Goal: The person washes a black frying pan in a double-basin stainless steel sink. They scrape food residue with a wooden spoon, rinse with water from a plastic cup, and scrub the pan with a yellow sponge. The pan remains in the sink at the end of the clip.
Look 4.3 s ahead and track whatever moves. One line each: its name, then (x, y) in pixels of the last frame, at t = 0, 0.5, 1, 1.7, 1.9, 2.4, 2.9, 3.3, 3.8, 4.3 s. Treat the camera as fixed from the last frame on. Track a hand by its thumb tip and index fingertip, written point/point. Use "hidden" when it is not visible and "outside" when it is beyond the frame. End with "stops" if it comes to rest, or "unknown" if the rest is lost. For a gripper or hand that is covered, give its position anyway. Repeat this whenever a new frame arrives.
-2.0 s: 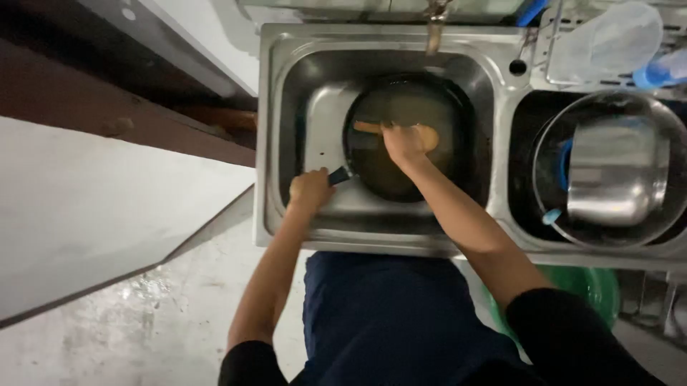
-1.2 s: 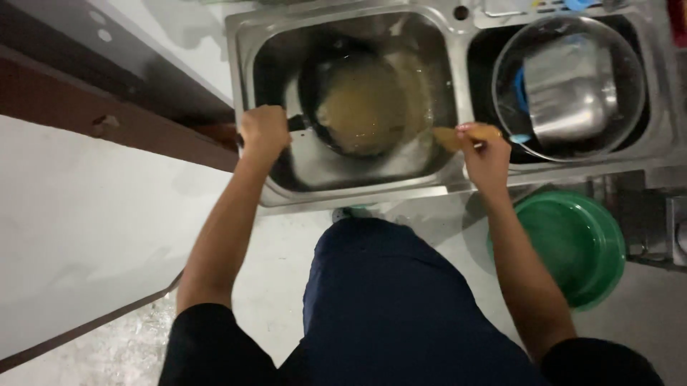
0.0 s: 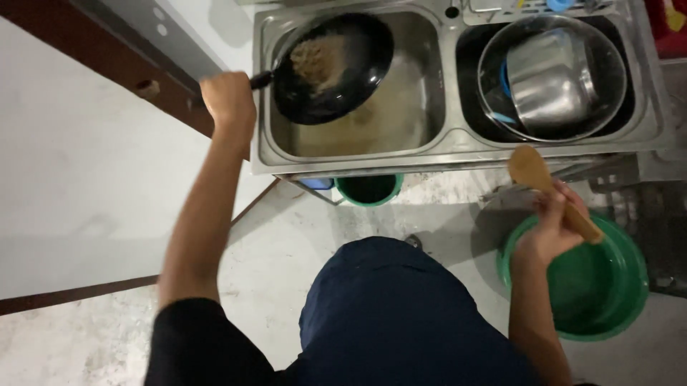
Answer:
black frying pan: (333, 69) (344, 104) (308, 171) (339, 214) (275, 216) (212, 208) (252, 185) (310, 165) (310, 155) (324, 164)
wooden spoon: (552, 193) (577, 278) (591, 372) (601, 342) (589, 327) (513, 313) (427, 218) (402, 185) (370, 172) (358, 189)
left hand: (234, 91)/(240, 96) (286, 196)/(272, 192) (281, 286)/(264, 297) (285, 345)/(280, 351) (235, 350)/(230, 361) (181, 344)/(176, 358) (213, 300)/(201, 310) (276, 250)/(263, 252) (311, 243)/(306, 240) (352, 242)/(360, 246)
right hand: (561, 194)/(568, 190) (592, 280)/(588, 277) outside outside outside/(623, 370) (500, 355)/(500, 324) (432, 247)/(439, 222) (416, 206)/(413, 188) (385, 175)/(378, 175) (362, 189)/(362, 191)

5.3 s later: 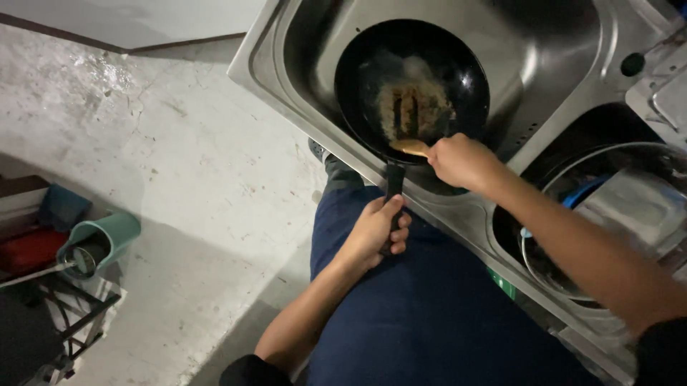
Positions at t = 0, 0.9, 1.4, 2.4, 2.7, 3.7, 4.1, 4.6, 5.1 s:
black frying pan: (412, 92) (414, 92) (419, 93) (422, 90) (426, 91) (417, 79) (404, 83) (409, 85) (402, 93)
wooden spoon: (425, 151) (431, 109) (432, 143) (426, 126) (427, 124) (461, 114) (439, 141) (446, 105) (448, 131)
right hand: (431, 159)/(432, 164) (434, 115)/(437, 117) (439, 149)/(436, 156) (437, 130)/(440, 131) (437, 134)/(439, 138) (467, 132)/(460, 131) (447, 148)/(443, 151) (454, 127)/(452, 130) (457, 138)/(446, 135)

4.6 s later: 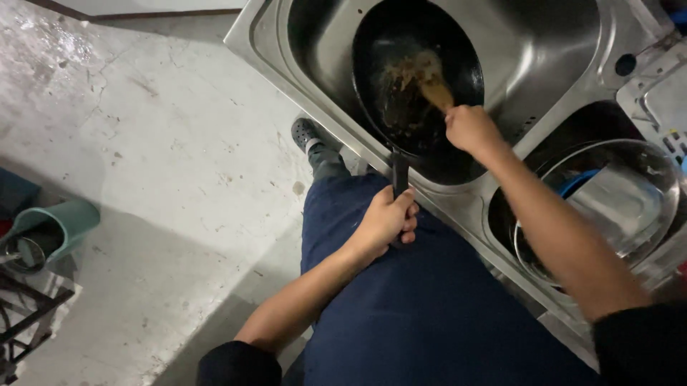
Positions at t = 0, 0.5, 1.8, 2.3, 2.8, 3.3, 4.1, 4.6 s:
black frying pan: (419, 77) (412, 85) (426, 90) (426, 90) (429, 88) (431, 88) (428, 88) (426, 82)
wooden spoon: (444, 103) (446, 128) (432, 98) (433, 109) (432, 89) (430, 88) (437, 87) (457, 87)
right hand: (451, 125)/(448, 128) (454, 135)/(443, 132) (441, 114)/(438, 108) (438, 117)/(438, 118) (441, 110)/(439, 104) (433, 113)/(430, 105) (439, 114)/(437, 116) (460, 111)/(453, 95)

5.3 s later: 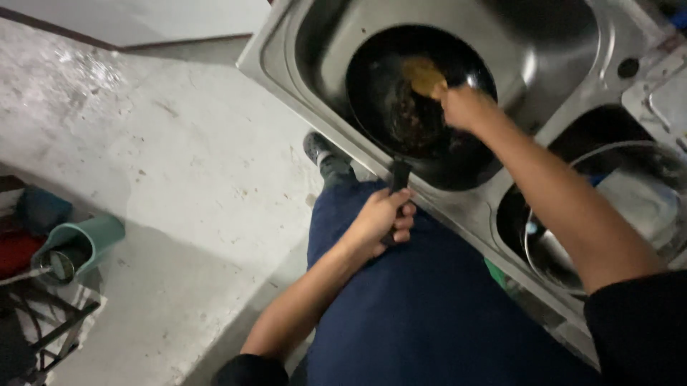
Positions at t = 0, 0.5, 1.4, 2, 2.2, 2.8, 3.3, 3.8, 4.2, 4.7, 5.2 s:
black frying pan: (421, 92) (422, 89) (425, 83) (426, 86) (429, 88) (420, 84) (415, 82) (414, 75) (409, 80) (418, 84) (395, 55)
wooden spoon: (436, 89) (427, 110) (416, 107) (422, 105) (419, 91) (437, 143) (437, 125) (454, 107) (451, 108) (439, 100) (463, 76)
left hand: (408, 191)/(414, 194) (407, 190)/(414, 194) (410, 192)/(411, 198) (410, 193)/(412, 197) (412, 194)/(416, 197) (407, 190)/(413, 193) (406, 189)/(409, 193) (405, 187)/(404, 194) (403, 187)/(402, 194) (405, 189)/(402, 195) (347, 153)/(339, 166)
right hand: (445, 104)/(446, 100) (434, 120)/(434, 122) (417, 115)/(419, 121) (428, 115)/(424, 121) (417, 106)/(414, 108) (436, 145)/(444, 154) (446, 135)/(444, 135) (456, 123)/(454, 128) (456, 119)/(456, 120) (439, 112)/(436, 105) (465, 94)/(462, 96)

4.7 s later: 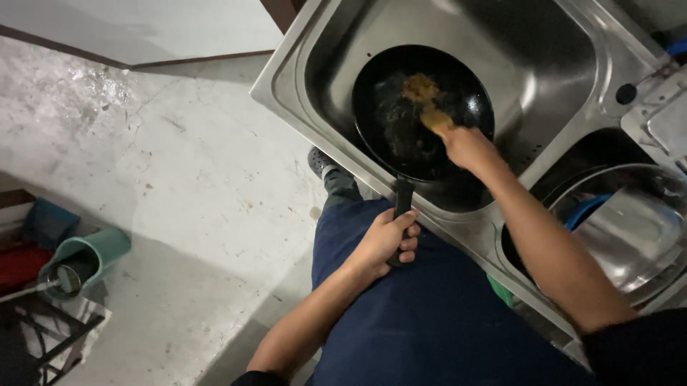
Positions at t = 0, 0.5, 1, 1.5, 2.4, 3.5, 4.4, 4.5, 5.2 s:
black frying pan: (423, 113) (394, 86) (397, 68) (407, 54) (400, 77) (421, 102) (411, 101) stops
wooden spoon: (443, 128) (465, 105) (433, 66) (427, 81) (570, 73) hidden (447, 185) (416, 189) (437, 343)
left hand: (415, 211)/(412, 217) (358, 177)/(351, 190) (342, 138)/(321, 140) (337, 121)/(326, 107) (335, 122)/(320, 131) (375, 179)/(370, 184) (393, 196)/(391, 184) (400, 210)/(400, 206) (427, 352)/(425, 348)
right hand: (444, 139)/(440, 133) (468, 121)/(465, 123) (438, 96)/(439, 91) (435, 100)/(436, 100) (525, 89)/(548, 91) outside (446, 205)/(436, 203) (421, 219)/(415, 211) outside

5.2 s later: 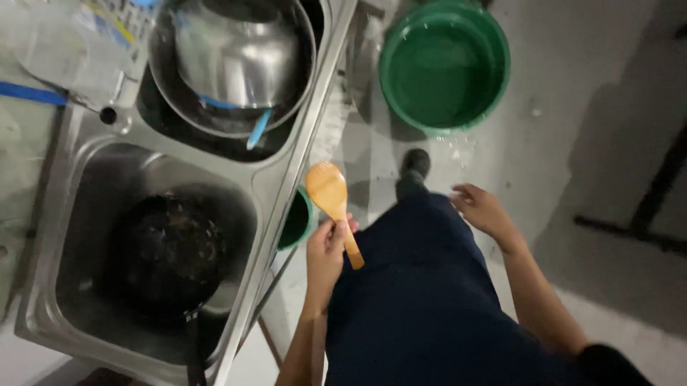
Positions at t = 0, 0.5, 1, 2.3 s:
wooden spoon: (336, 212) (433, 96) (435, 19) (220, 141)
clear plastic cup: (56, 45) (56, 45) (56, 45) outside
left hand: (343, 224)/(349, 217) (445, 104)/(445, 101) (437, 30)/(442, 40) (239, 142)/(247, 140)
right hand: (453, 198)/(454, 189) (534, 102)/(532, 96) (527, 98)/(527, 95) outside

